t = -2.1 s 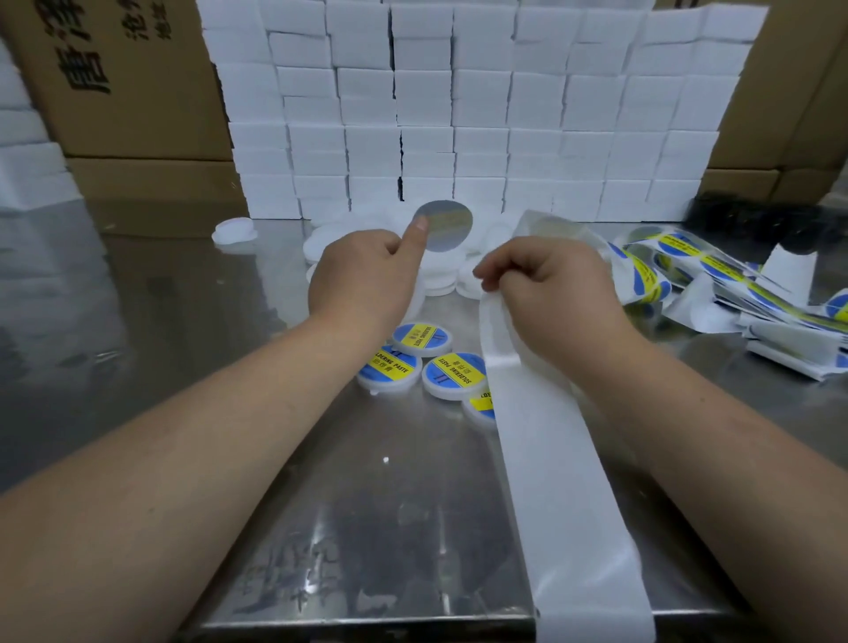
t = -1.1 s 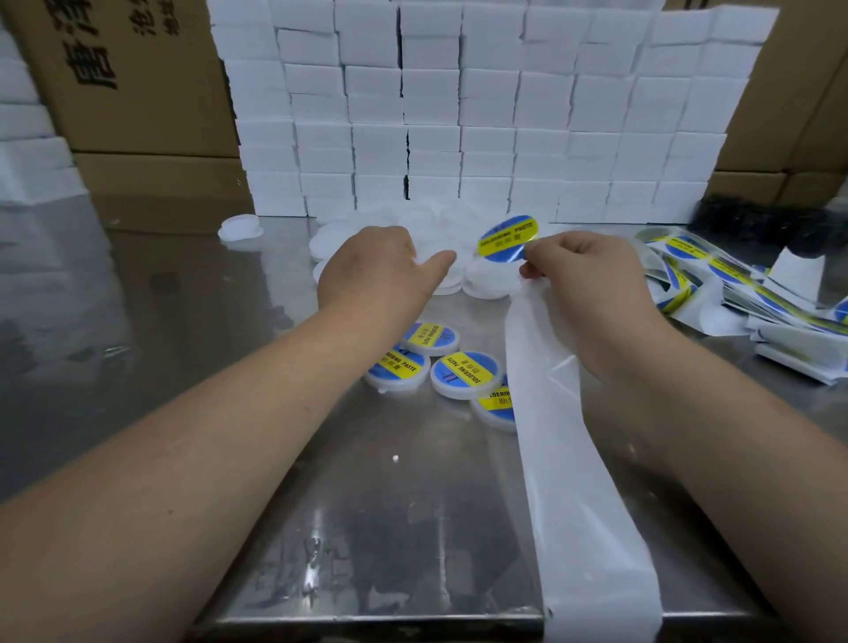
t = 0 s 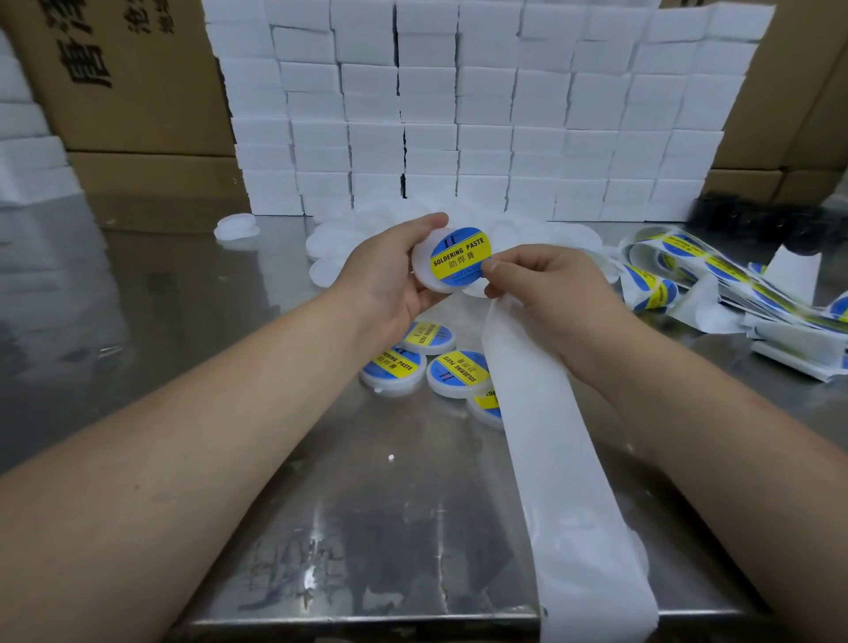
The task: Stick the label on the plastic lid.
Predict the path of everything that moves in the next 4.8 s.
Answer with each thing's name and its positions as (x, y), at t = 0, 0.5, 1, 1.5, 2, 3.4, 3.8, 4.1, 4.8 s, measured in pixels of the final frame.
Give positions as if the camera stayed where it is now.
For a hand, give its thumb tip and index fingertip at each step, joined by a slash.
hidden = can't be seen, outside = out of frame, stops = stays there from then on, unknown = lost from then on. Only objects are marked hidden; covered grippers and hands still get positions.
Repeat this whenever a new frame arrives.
round blue and yellow label: (460, 256) (456, 258) (454, 260) (454, 262) (454, 262) (459, 257) (473, 265) (468, 266) (463, 323)
white plastic lid: (444, 259) (451, 260) (451, 260) (453, 261) (453, 262) (459, 260) (473, 269) (468, 270) (463, 329)
left hand: (438, 226)/(451, 220) (452, 246)/(457, 210) (452, 249)/(460, 209) (453, 247)/(461, 208) (454, 254)/(465, 212) (450, 254)/(472, 201) (470, 240)/(486, 213) (468, 231)/(480, 232) (354, 270)/(354, 245)
right hand: (478, 259)/(476, 275) (472, 265)/(466, 281) (471, 267)/(464, 285) (473, 268)/(469, 289) (472, 271)/(468, 295) (476, 249)/(489, 291) (487, 245)/(492, 290) (482, 247)/(490, 304) (510, 268)/(489, 253)

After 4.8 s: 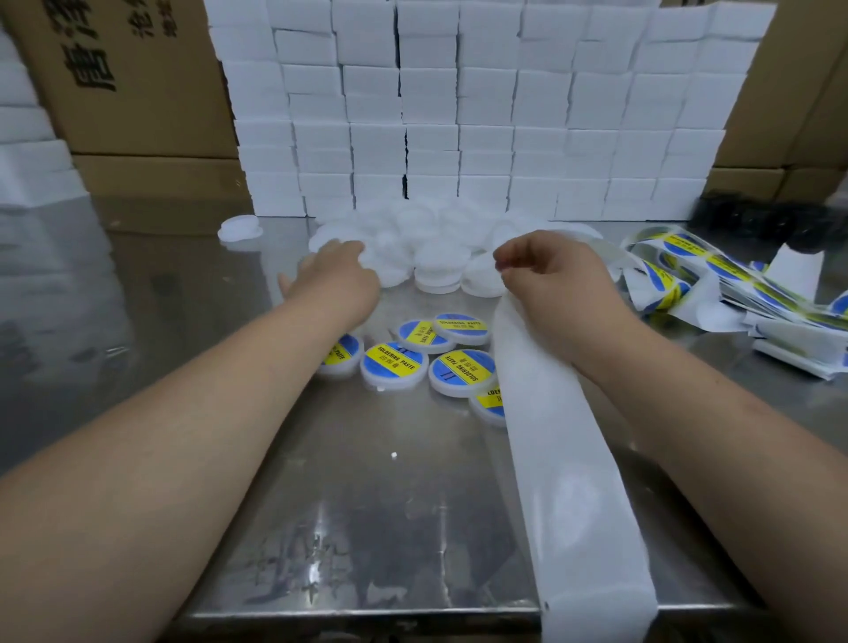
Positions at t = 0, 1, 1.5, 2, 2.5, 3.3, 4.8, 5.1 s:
white label backing strip: (556, 444) (595, 427) (566, 417) (566, 416) (546, 418) (580, 427) (560, 429) (562, 429)
round blue and yellow label: hidden hidden hidden hidden hidden (477, 239) (496, 251) (497, 235)
white plastic lid: hidden (379, 292) (417, 241) (464, 278) (439, 256) (432, 255) (425, 244) (416, 247)
left hand: (357, 271)/(356, 246) (371, 301)/(372, 305) (436, 227)/(440, 231) (496, 270)/(504, 240) (469, 245)/(473, 223) (469, 238)/(465, 247) (479, 243)/(440, 220) (428, 236)/(420, 223)
right hand: (511, 268)/(490, 253) (504, 284)/(510, 290) (487, 292)/(472, 267) (495, 213)/(477, 250) (515, 283)/(482, 268) (507, 285)/(482, 286) (519, 215)/(501, 263) (519, 239)/(508, 257)

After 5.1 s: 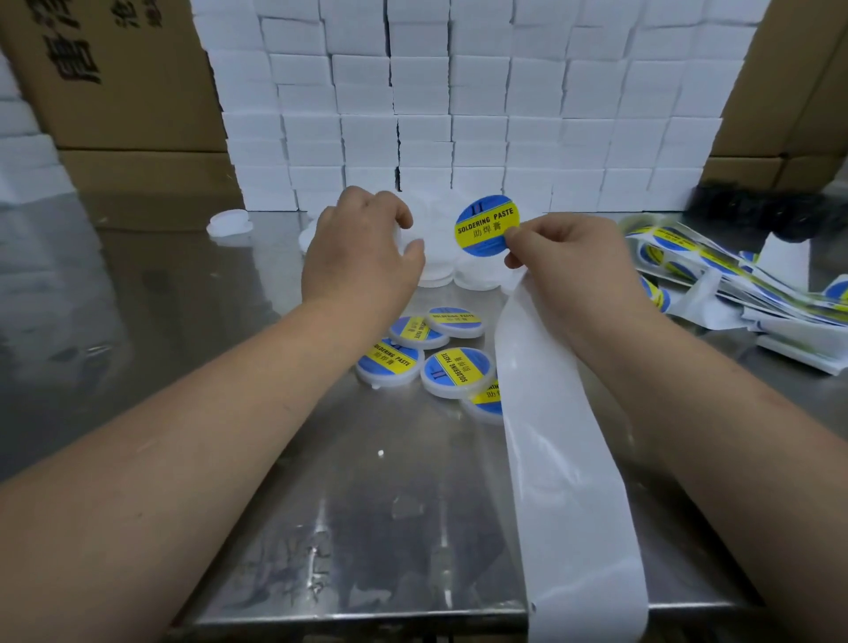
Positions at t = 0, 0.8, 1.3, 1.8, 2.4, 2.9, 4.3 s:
white label backing strip: (554, 424) (548, 439) (549, 440) (550, 441) (543, 445) (542, 443) (523, 393)
round blue and yellow label: (486, 225) (442, 256) (445, 259) (446, 260) (421, 239) (451, 258) (452, 325)
white plastic lid: (403, 239) (437, 255) (443, 258) (444, 259) (422, 243) (451, 262) (452, 330)
left hand: (417, 228)/(408, 214) (426, 196)/(465, 210) (468, 238)/(477, 209) (469, 242)/(481, 211) (438, 214)/(432, 204) (461, 211)/(474, 224) (463, 212)/(487, 206)
right hand: (509, 230)/(498, 249) (464, 253)/(463, 280) (468, 254)/(467, 286) (471, 256)/(474, 289) (473, 242)/(480, 283) (465, 249)/(479, 290) (521, 197)/(542, 166)

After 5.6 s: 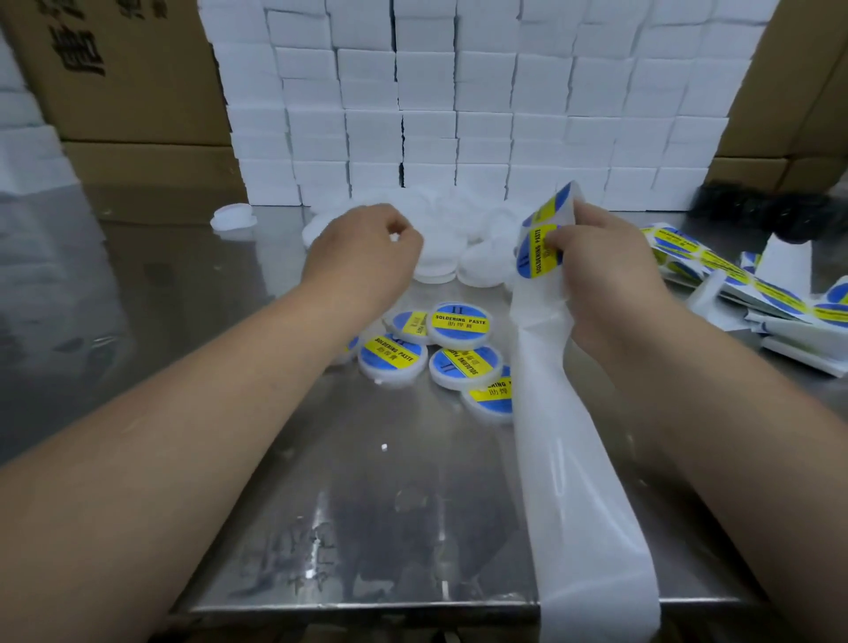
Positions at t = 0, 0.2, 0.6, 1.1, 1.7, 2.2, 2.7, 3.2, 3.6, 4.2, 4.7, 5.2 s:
white label backing strip: (559, 418) (549, 401) (533, 387) (530, 389) (527, 393) (521, 401) (518, 396) (518, 406) (530, 407) (551, 414) stops
round blue and yellow label: (538, 252) (531, 244) (517, 250) (503, 248) (490, 228) (467, 250) (470, 235) (455, 237) (399, 213) (474, 235) (482, 234) (471, 242)
white plastic lid: hidden hidden hidden hidden (452, 256) (441, 265) (424, 256) (408, 249) (390, 257) (400, 240) (402, 247) (401, 257)
left hand: (407, 225)/(416, 233) (399, 240)/(410, 231) (430, 251)/(436, 228) (408, 209)/(413, 200) (465, 248)/(479, 221) (483, 252)/(476, 236) (462, 247)/(457, 240) (433, 228)/(441, 242) (367, 203)/(378, 244) (446, 221)/(420, 218) (441, 242)/(405, 233) (392, 249)/(404, 227)
right hand: (543, 255)/(517, 217) (547, 233)/(528, 233) (527, 224)/(518, 225) (506, 257)/(496, 251) (492, 224)/(481, 250) (470, 262)/(451, 263) (476, 257)/(458, 267) (480, 262)/(461, 278) (508, 256)/(506, 169) (504, 207)/(481, 262) (504, 234)/(494, 256) (490, 243)/(480, 257)

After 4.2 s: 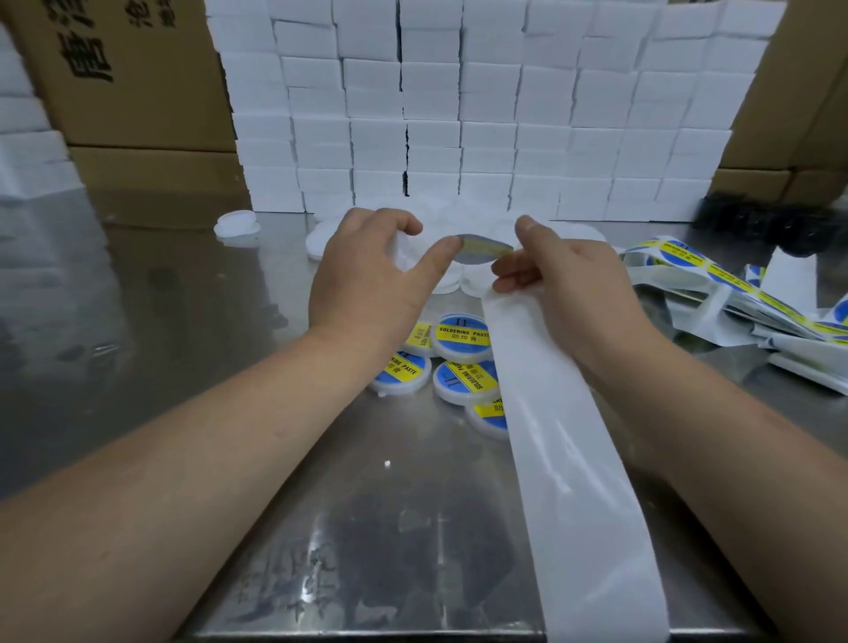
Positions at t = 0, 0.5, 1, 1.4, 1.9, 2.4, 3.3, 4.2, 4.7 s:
white label backing strip: (556, 431) (560, 431) (554, 431) (544, 442) (538, 443) (545, 445) stops
round blue and yellow label: (480, 248) (487, 247) (476, 255) (456, 266) (449, 270) stops
white plastic lid: (405, 252) (407, 258) (405, 268) (425, 265) (434, 270) stops
left hand: (452, 233)/(426, 230) (446, 254)/(410, 244) (396, 260)/(409, 238) (411, 258)/(426, 224) (420, 256)/(439, 223) (439, 246)/(451, 224) (447, 252)/(452, 224) stops
right hand: (510, 220)/(487, 275) (510, 247)/(500, 269) (496, 255)/(486, 270) (477, 267)/(467, 276) (467, 278)/(456, 280) (466, 279)/(452, 284) (465, 279)/(449, 287) (465, 278)/(454, 288) (465, 282)/(451, 294)

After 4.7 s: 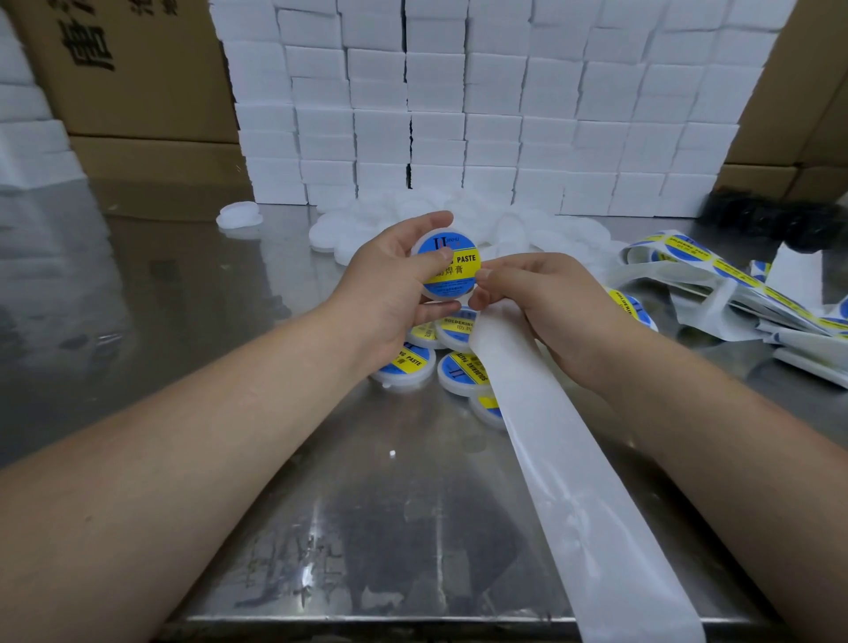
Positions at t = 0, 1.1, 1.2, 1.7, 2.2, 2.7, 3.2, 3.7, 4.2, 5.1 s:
white label backing strip: (554, 437) (545, 439) (546, 438) (555, 438) (569, 436) (560, 434) (556, 429) (541, 413) (544, 399) (565, 420)
round blue and yellow label: (448, 262) (440, 262) (441, 258) (450, 255) (470, 268) (462, 272) (448, 318) hidden hidden (434, 320)
white plastic lid: (445, 264) (438, 263) (440, 259) (450, 257) (470, 270) (462, 276) (448, 325) hidden hidden (434, 326)
left hand: (452, 248)/(458, 213) (431, 243)/(453, 200) (428, 239)/(447, 195) (442, 227)/(453, 193) (473, 239)/(483, 231) (462, 225)/(468, 239) (439, 271)/(429, 250) (497, 260)/(498, 230) (509, 268)/(508, 222) (409, 253)/(422, 229)
right hand: (471, 273)/(456, 286) (463, 272)/(446, 280) (464, 269)/(447, 278) (473, 249)/(471, 266) (488, 268)/(496, 283) (479, 264)/(486, 294) (511, 278)/(478, 240) (506, 244)/(524, 200) (551, 195)/(514, 230) (558, 273)/(535, 263)

